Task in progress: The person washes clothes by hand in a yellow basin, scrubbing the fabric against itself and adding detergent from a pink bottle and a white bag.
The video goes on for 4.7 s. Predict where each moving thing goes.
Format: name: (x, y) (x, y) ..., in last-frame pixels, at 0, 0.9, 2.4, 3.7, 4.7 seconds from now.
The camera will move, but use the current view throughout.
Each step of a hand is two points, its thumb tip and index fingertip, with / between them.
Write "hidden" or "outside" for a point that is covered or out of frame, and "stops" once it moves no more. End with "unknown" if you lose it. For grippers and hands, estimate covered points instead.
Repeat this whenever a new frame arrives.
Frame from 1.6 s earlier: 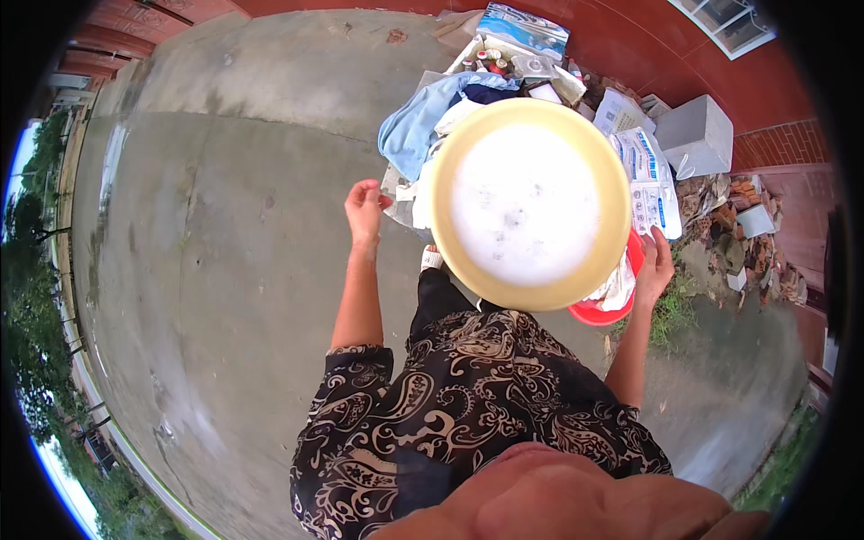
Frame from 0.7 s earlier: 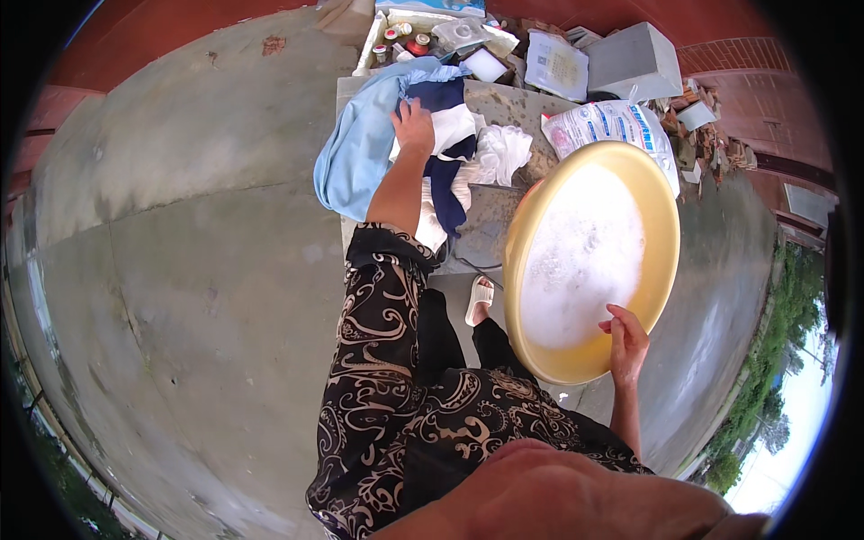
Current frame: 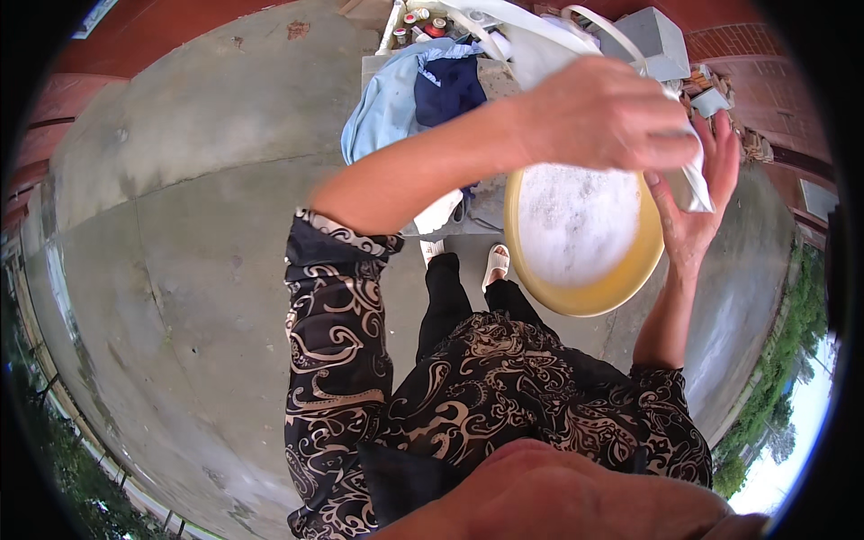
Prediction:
white garment with straps: (553, 57) (587, 184) hidden hidden hidden
cream garment: (439, 212) (434, 188) (364, 136) (591, 234) (551, 197)
left hand: (657, 141)/(675, 144) (453, 193)/(431, 150) (338, 134)/(353, 123) (576, 206)/(574, 152) (563, 180)/(542, 153)
right hand: (649, 168)/(726, 127) (567, 212)/(575, 179) (604, 235)/(589, 223) (626, 239)/(625, 226) (560, 168)/(562, 158)

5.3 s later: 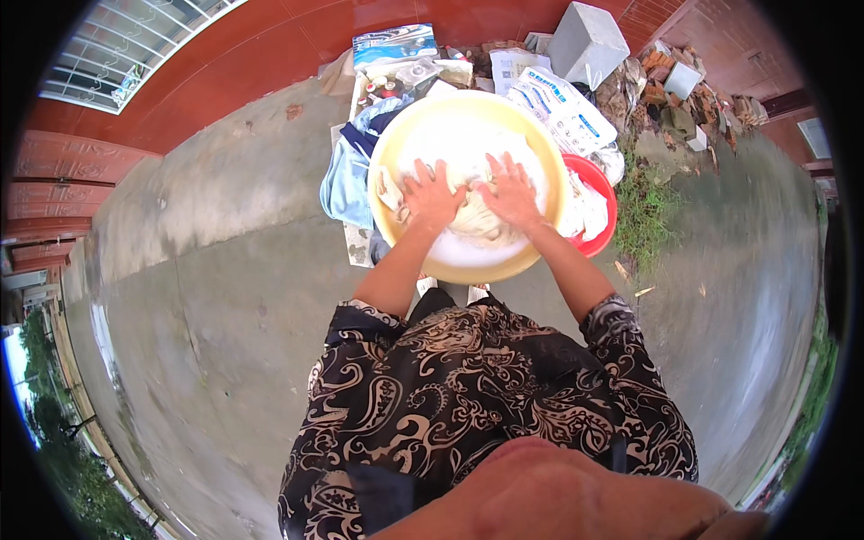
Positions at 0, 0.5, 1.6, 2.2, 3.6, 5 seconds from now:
cream garment: (468, 211) (476, 204) (467, 197) (472, 193) (461, 195) (465, 190)
left hand: (465, 190)/(441, 157) (466, 175)/(462, 177) (453, 201)/(445, 197) (441, 133)/(440, 143) (438, 144)/(432, 165) (440, 138)/(430, 140)
right hand: (481, 187)/(491, 163) (487, 187)/(491, 185) (478, 198)/(474, 180) (496, 154)/(494, 153) (477, 155)/(484, 163) (468, 220)/(466, 210)

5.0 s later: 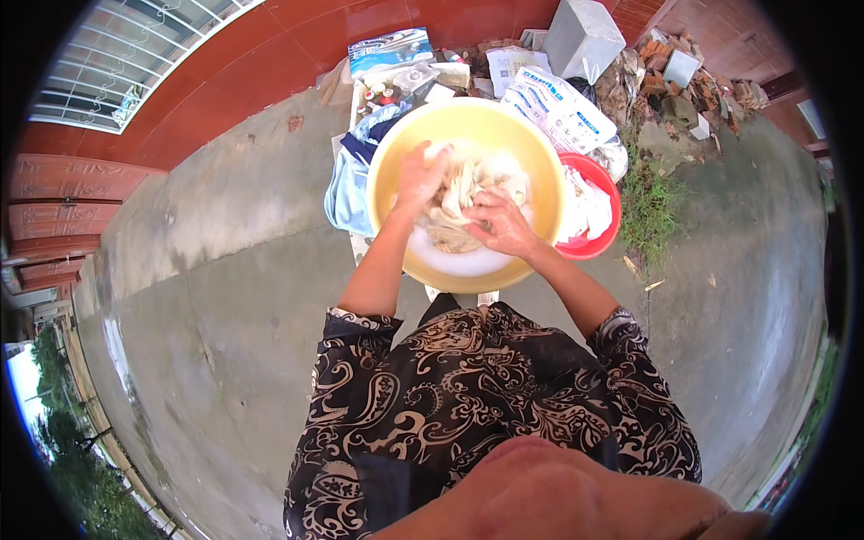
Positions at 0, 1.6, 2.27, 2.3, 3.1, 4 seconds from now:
cream garment: (466, 197) (464, 203) (470, 194) (464, 192) (476, 215) (470, 201)
left hand: (438, 146)/(429, 148) (447, 209)/(427, 182) (438, 167)/(434, 167) (431, 162)/(429, 165) (458, 196)/(442, 183) (440, 193)/(429, 194)
right hand: (470, 227)/(468, 217) (492, 199)/(487, 174) (483, 158)/(485, 163) (486, 151)/(486, 156) (473, 184)/(470, 164) (497, 189)/(505, 186)

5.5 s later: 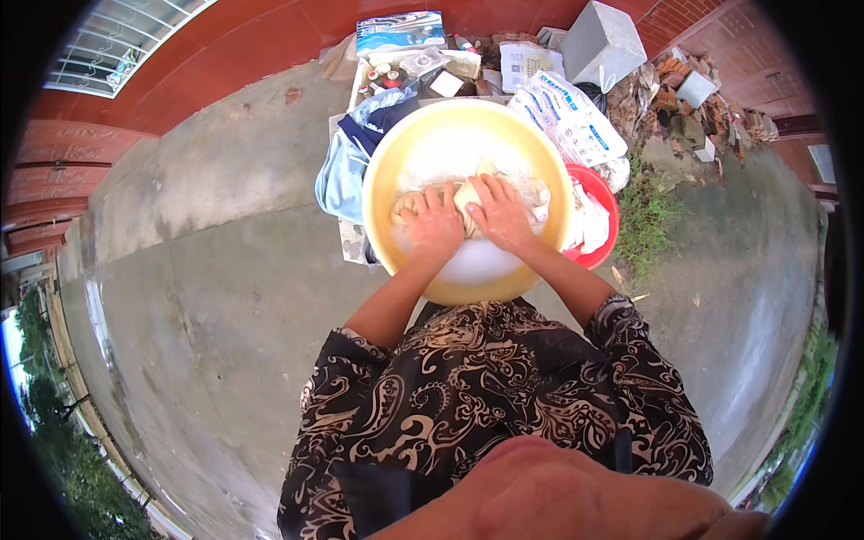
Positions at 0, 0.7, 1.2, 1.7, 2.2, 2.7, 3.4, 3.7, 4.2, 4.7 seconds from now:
cream garment: (467, 204) (456, 194) (462, 210) (459, 214) (477, 203) (439, 203) (439, 206) (438, 216) (442, 209) (446, 204)
pink detergent bottle: hidden hidden hidden hidden hidden hidden (553, 122) (546, 129) (600, 107) (637, 116)
white bottle cap: hidden hidden hidden hidden hidden hidden (556, 114) (552, 121) (593, 76) (606, 69)
white printed detergent bag: (568, 119) (568, 119) (568, 119) (568, 119) (568, 119) (568, 119) (560, 129) (547, 135) (566, 108) (566, 108)
left hand: (457, 208)/(444, 187) (419, 160)/(417, 158) (449, 198)/(436, 173) (455, 181)/(442, 179) (438, 192)/(423, 171) (471, 199)/(458, 178) (466, 207)/(450, 190) (466, 216)/(450, 199) (470, 208)/(457, 194) (464, 190)/(461, 181)
right hand: (470, 206)/(476, 181) (470, 158)/(473, 166) (473, 202)/(480, 173) (465, 178)/(468, 167) (522, 200)/(520, 186) (627, 159)/(624, 153) (571, 140)/(572, 133) (556, 150)/(557, 140) (603, 114)/(608, 111) (656, 131)/(654, 113)

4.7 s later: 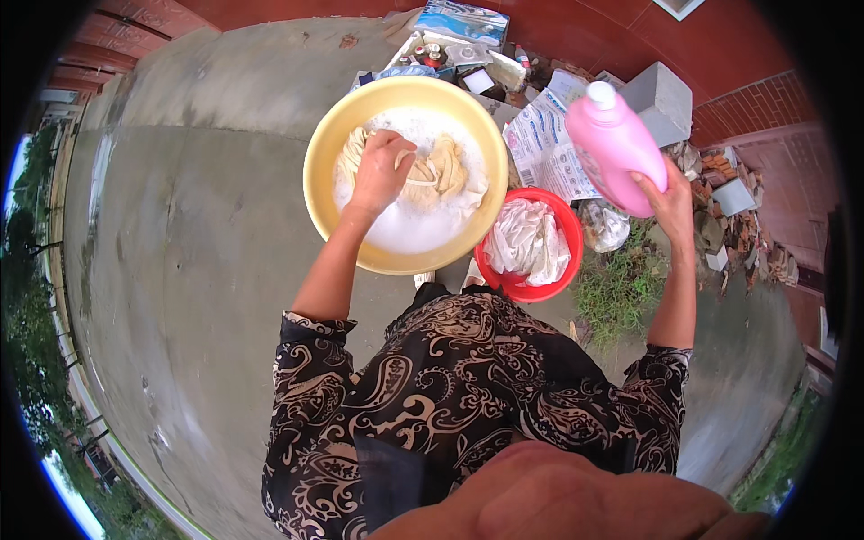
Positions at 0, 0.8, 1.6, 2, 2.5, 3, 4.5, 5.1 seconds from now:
pink detergent bottle: (617, 151) (475, 193) (481, 188) (485, 187) (499, 175) (483, 179) (505, 199) (501, 204)
white bottle cap: (601, 94) (405, 175) (417, 158) (411, 160) (345, 168) (348, 200) hidden hidden
left hand: (409, 159)/(411, 150) (397, 198)/(405, 170) (405, 182)/(409, 161) (404, 182)/(405, 153) (338, 157)/(356, 160) (346, 193)/(357, 197) (372, 197)/(377, 202) (380, 202)/(385, 205)
right hand: (632, 173)/(641, 157) (493, 214)/(509, 189) (494, 210)/(514, 183) (495, 209)/(514, 183) (505, 189)/(524, 161) (492, 191)/(493, 158) (507, 212)/(488, 174) (499, 222)/(479, 179)

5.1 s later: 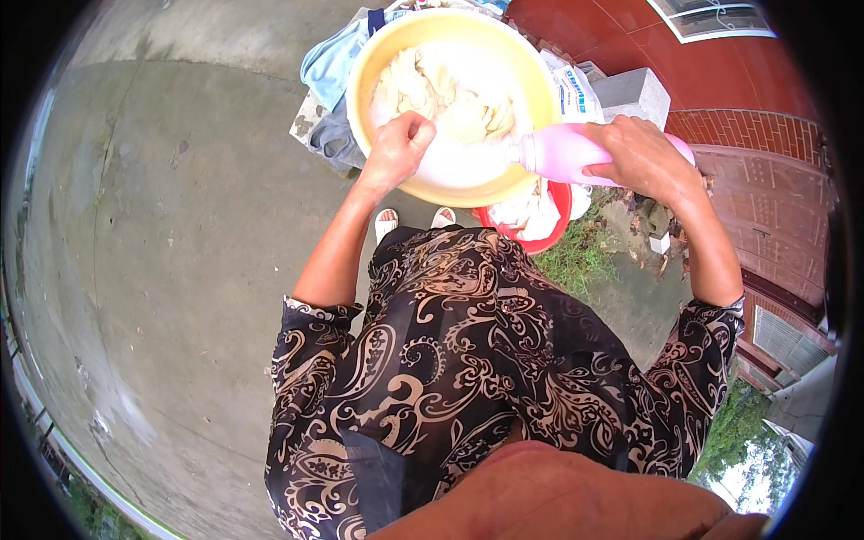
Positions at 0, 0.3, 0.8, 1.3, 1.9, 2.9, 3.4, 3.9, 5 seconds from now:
cream garment: (445, 97) (445, 97) (445, 97) (445, 97) (445, 97) (445, 97) (445, 97) (445, 97) (417, 100)
pink detergent bottle: (594, 155) (595, 156) (594, 156) (593, 156) (579, 150) (585, 161) (612, 171) (643, 178) (533, 137)
white bottle cap: hidden hidden hidden hidden hidden (521, 107) (595, 118) (634, 127) (538, 139)
left hand: (431, 128)/(425, 134) (431, 129)/(426, 135) (434, 130)/(426, 139) (436, 133)/(429, 141) (438, 131)/(433, 137) (527, 97)/(524, 108) (588, 133)/(602, 117) (597, 117)/(618, 98) (428, 96)/(415, 94)
right hand: (592, 171)/(573, 128) (592, 166)/(580, 133) (592, 166)/(581, 137) (593, 170)/(580, 135) (594, 163)/(584, 128) (595, 183)/(603, 169) (617, 194)/(626, 187) (648, 208)/(653, 198) (534, 160)/(533, 157)

